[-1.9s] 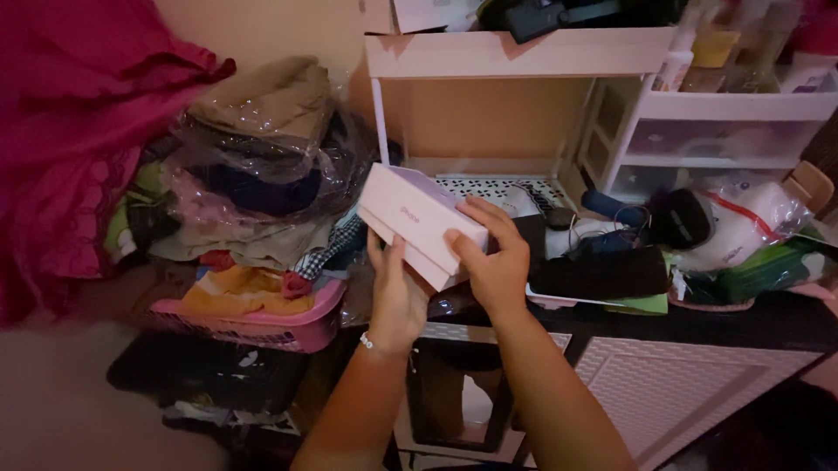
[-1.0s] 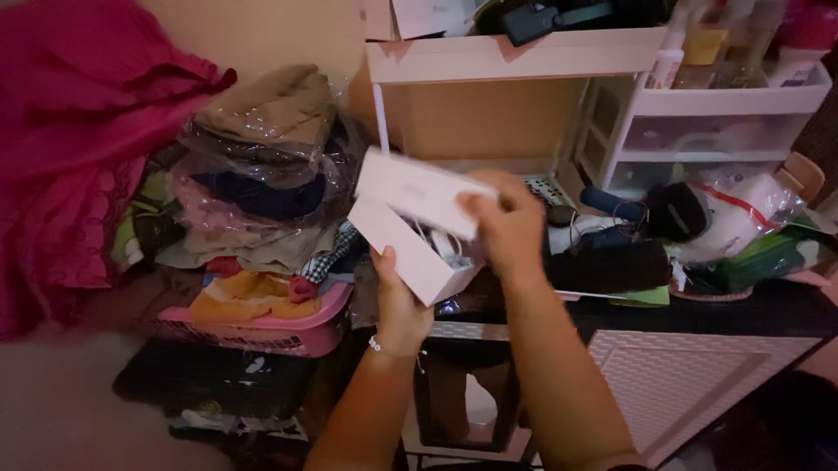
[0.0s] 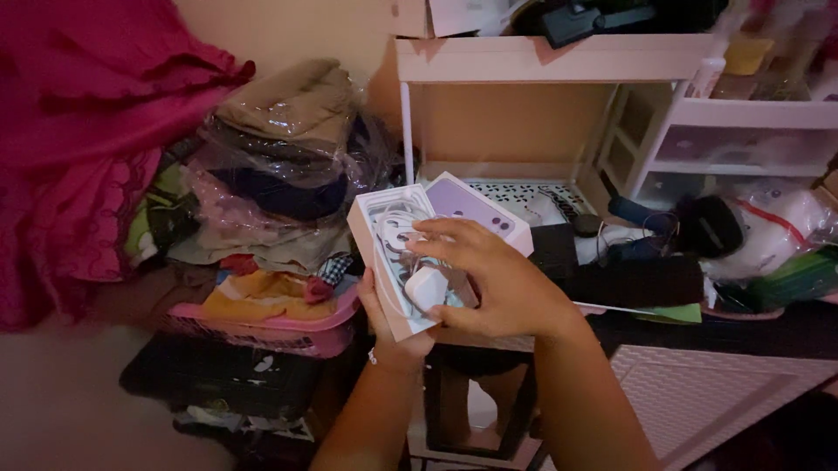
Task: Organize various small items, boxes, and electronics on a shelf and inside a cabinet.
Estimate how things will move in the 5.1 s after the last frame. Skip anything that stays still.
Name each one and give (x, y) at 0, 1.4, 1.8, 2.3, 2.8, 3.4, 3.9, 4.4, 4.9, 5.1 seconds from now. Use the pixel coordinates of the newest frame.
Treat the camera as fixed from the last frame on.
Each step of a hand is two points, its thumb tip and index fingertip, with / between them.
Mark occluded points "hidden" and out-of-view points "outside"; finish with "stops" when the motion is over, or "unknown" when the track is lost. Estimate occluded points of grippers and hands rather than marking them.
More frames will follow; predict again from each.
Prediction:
white iPhone box base: (407, 259) (407, 271) (411, 271) (416, 271) (421, 274) (425, 269) (406, 273) (412, 296) (415, 292) (415, 289)
white earphones in card holder: (397, 230) (397, 244) (402, 244) (405, 241) (414, 243) (463, 176) (567, 160) (540, 180) (532, 186) (467, 214)
white charging cable: (406, 255) (430, 264) (425, 271) (428, 271) (425, 270) (483, 232) (611, 209) (602, 212) (594, 215) (540, 229)
white charger plug: (426, 287) (432, 294) (431, 296) (437, 267) (437, 274) (490, 193) (613, 170) (569, 192) (567, 190) (512, 200)
left hand: (404, 288)/(393, 247) (364, 272)/(408, 234) (367, 275)/(408, 242) (373, 271)/(425, 242) (383, 275)/(421, 249) (381, 270)/(423, 243) (373, 280)/(402, 251) (360, 292)/(403, 255) (372, 293)/(406, 252) (377, 290)/(406, 252)
right hand: (435, 313)/(413, 248) (432, 297)/(450, 216) (440, 309)/(422, 250) (447, 283)/(415, 246) (435, 293)/(401, 230) (459, 200)/(480, 166) (596, 163)/(610, 146) (570, 177)/(548, 175) (557, 182)/(549, 169) (496, 212)/(490, 176)

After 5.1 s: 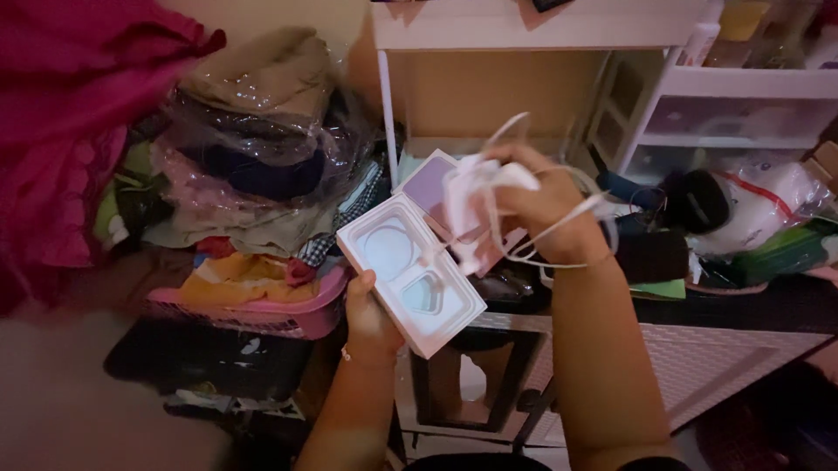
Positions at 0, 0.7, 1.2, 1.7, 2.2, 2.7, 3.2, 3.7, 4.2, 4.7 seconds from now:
white iPhone box base: (410, 273) (415, 285) (422, 285) (429, 287) (440, 291) (434, 287) (439, 285) (445, 285) (433, 292) (425, 287)
white earphones in card holder: (466, 194) (401, 213) (408, 195) (408, 238) (419, 259) (415, 252) (419, 250) (424, 251) (407, 245) (410, 251)
white charging cable: (543, 209) (470, 223) (484, 218) (464, 251) (453, 270) (445, 306) (447, 269) (458, 159) (418, 217) (413, 227)
white charger plug: (515, 178) (449, 197) (460, 193) (452, 227) (455, 235) (445, 298) (451, 303) (455, 302) (447, 301) (438, 301)
left hand: (370, 275)/(400, 235) (373, 276)/(398, 231) (378, 270)/(401, 233) (387, 270)/(413, 229) (399, 263)/(415, 231) (397, 268)/(418, 246) (397, 260)/(416, 235) (402, 261)/(412, 235) (393, 260)/(411, 234) (395, 267)/(392, 237)
right hand: (497, 191)/(491, 153) (430, 210)/(428, 183) (437, 202)/(443, 167) (439, 243)/(436, 208) (435, 246)/(439, 220) (437, 269)/(465, 274) (450, 237)/(476, 245) (518, 144)/(501, 153) (428, 303)/(410, 286) (455, 316)/(443, 293)

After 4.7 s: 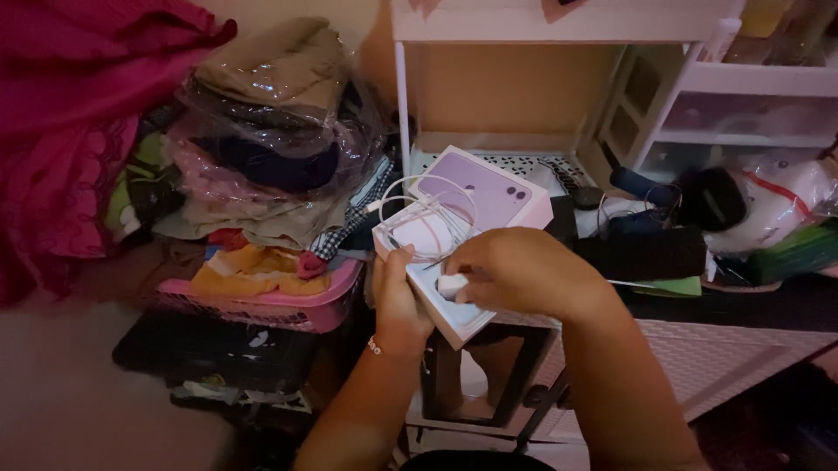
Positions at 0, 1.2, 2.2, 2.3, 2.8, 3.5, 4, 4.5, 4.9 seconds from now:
white iPhone box base: (437, 272) (435, 257) (412, 254) stops
white earphones in card holder: (423, 235) (416, 218) (393, 219) stops
white charging cable: (427, 212) (410, 194) (386, 192) stops
white charger plug: (452, 284) (449, 269) (426, 272) (423, 271) stops
left hand: (408, 251)/(406, 222) (396, 231)/(404, 220) (376, 230)/(389, 214) (374, 231)/(383, 218) stops
right hand: (468, 299)/(457, 276) (450, 259)/(437, 257) (409, 277)/(430, 257) (411, 261)/(432, 253) (439, 270)/(401, 267) (444, 283)/(409, 271) (426, 284)/(432, 259) (443, 255)/(413, 251) (440, 265)/(430, 261)

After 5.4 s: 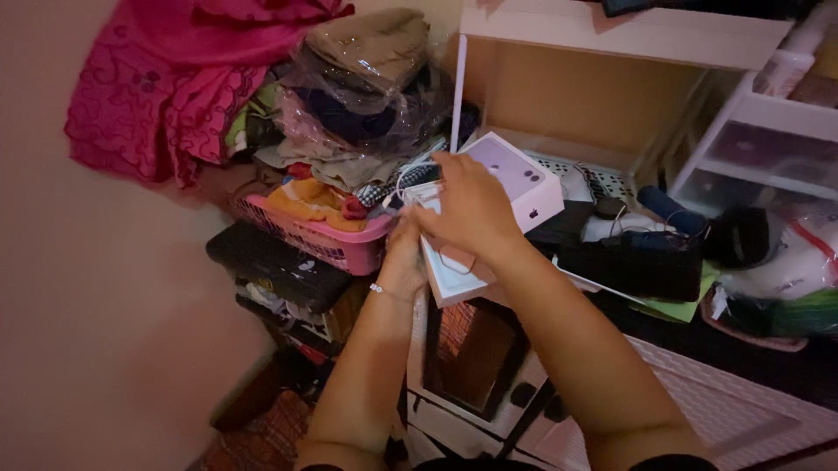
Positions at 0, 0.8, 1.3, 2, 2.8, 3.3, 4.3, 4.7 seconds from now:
white iPhone box base: (449, 249) (461, 245) (469, 242) (478, 238) (468, 255) stops
white earphones in card holder: (441, 211) (449, 217) (455, 205) (464, 202) (464, 220) (463, 232) hidden hidden
white charging cable: (416, 194) (456, 224) (463, 208) (461, 199) (455, 244) (473, 240) (469, 258) hidden
white charger plug: (456, 259) (465, 262) (468, 258) (478, 253) (468, 262) (468, 262) hidden hidden
left hand: (425, 213)/(439, 202) (435, 208)/(430, 190) (427, 198)/(428, 185) (443, 197)/(434, 174) (408, 205)/(440, 191) (450, 208)/(451, 187) (459, 232)/(455, 186) (450, 220)/(448, 187)
right hand: (409, 218)/(440, 145) (450, 201)/(455, 199) (480, 189)/(474, 185) (482, 184)/(472, 166) (470, 226)/(473, 225) (469, 207)/(457, 197) (453, 213)/(459, 199) (454, 228)/(459, 186)

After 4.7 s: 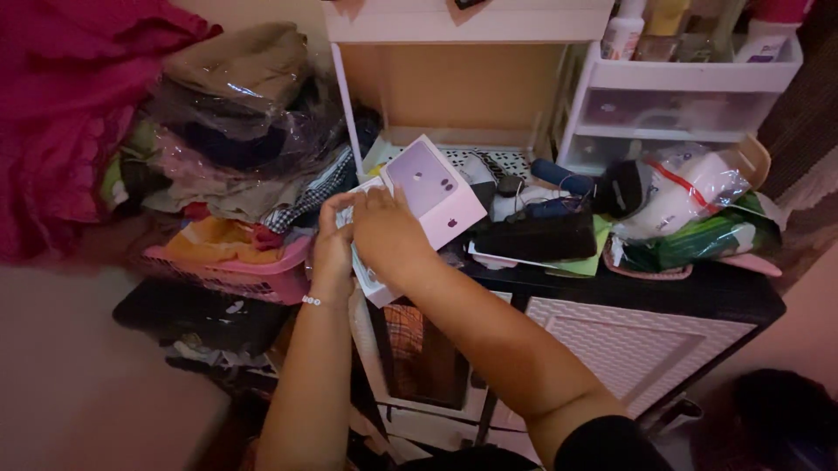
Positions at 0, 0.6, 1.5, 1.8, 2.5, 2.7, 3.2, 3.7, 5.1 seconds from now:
purple and white iPhone box lid: (432, 190) (432, 190) (432, 190) (432, 190) (432, 190) (432, 190) (441, 200) (433, 189) (359, 230)
white iPhone box base: (377, 255) (377, 255) (385, 249) (384, 247) (392, 245) (393, 247) (401, 251) (397, 267) (365, 279)
white earphones in card holder: hidden hidden (367, 226) (368, 223) (377, 224) (378, 224) (386, 230) hidden hidden
white charging cable: hidden hidden (370, 232) (370, 230) (377, 231) (379, 233) (392, 242) (394, 255) hidden
white charger plug: hidden hidden (386, 265) (385, 262) (392, 261) (393, 264) (404, 268) (398, 280) hidden
white tray with black pouch and clutter: (534, 239) (534, 239) (541, 247) (546, 247) (547, 246) (548, 244) (538, 265) stops
left hand: (361, 228)/(352, 195) (365, 219)/(366, 209) (355, 219)/(340, 198) (355, 216)/(342, 196) (362, 217)/(351, 197) (364, 219)/(353, 200) (364, 225)/(362, 177) (373, 230)/(394, 212) (337, 202)/(330, 189)
right hand: (364, 234)/(360, 193) (359, 235)/(349, 207) (506, 262)/(511, 263) (507, 251)/(510, 242) (508, 278)/(516, 269) (501, 269)/(501, 250) (450, 256)/(442, 205) (436, 238)/(462, 198) (352, 306)/(356, 258)

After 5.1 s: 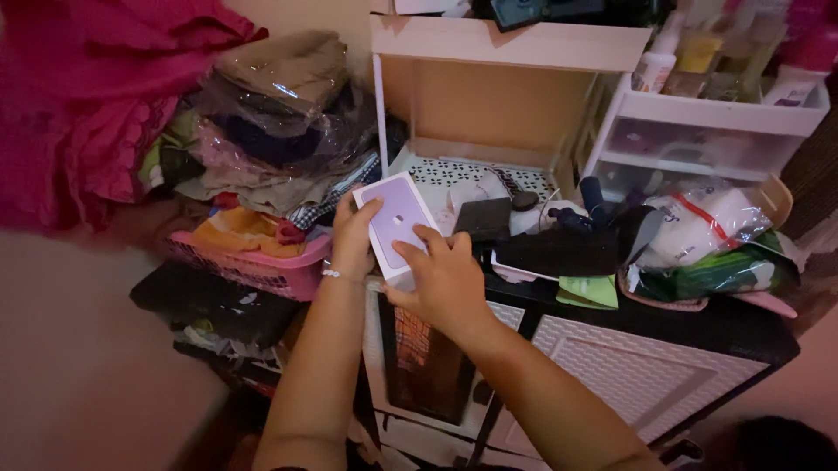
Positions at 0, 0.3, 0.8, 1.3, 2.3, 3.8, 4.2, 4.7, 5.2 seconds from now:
purple and white iPhone box lid: (398, 224) (399, 224) (422, 208) (483, 135) (478, 146) (463, 145) stops
white iPhone box base: (399, 271) (397, 275) (412, 238) (483, 143) (470, 155) (453, 146) stops
small yellow bottle: hidden hidden hidden (436, 174) (436, 174) (436, 174) (440, 184) (451, 203) (466, 212)
left hand: (377, 198)/(371, 186) (378, 196)/(365, 184) (362, 193)/(356, 174) (425, 137)/(413, 129) (436, 178)/(442, 160) (433, 184)/(428, 168) (427, 190)/(426, 165) stops
right hand: (390, 291)/(398, 246) (395, 306)/(393, 241) (423, 274)/(436, 218) (483, 167)/(505, 117) (523, 176)/(501, 128) (458, 170)/(445, 171) (447, 193)/(440, 191) (456, 203)/(465, 206) (449, 205)/(440, 197)

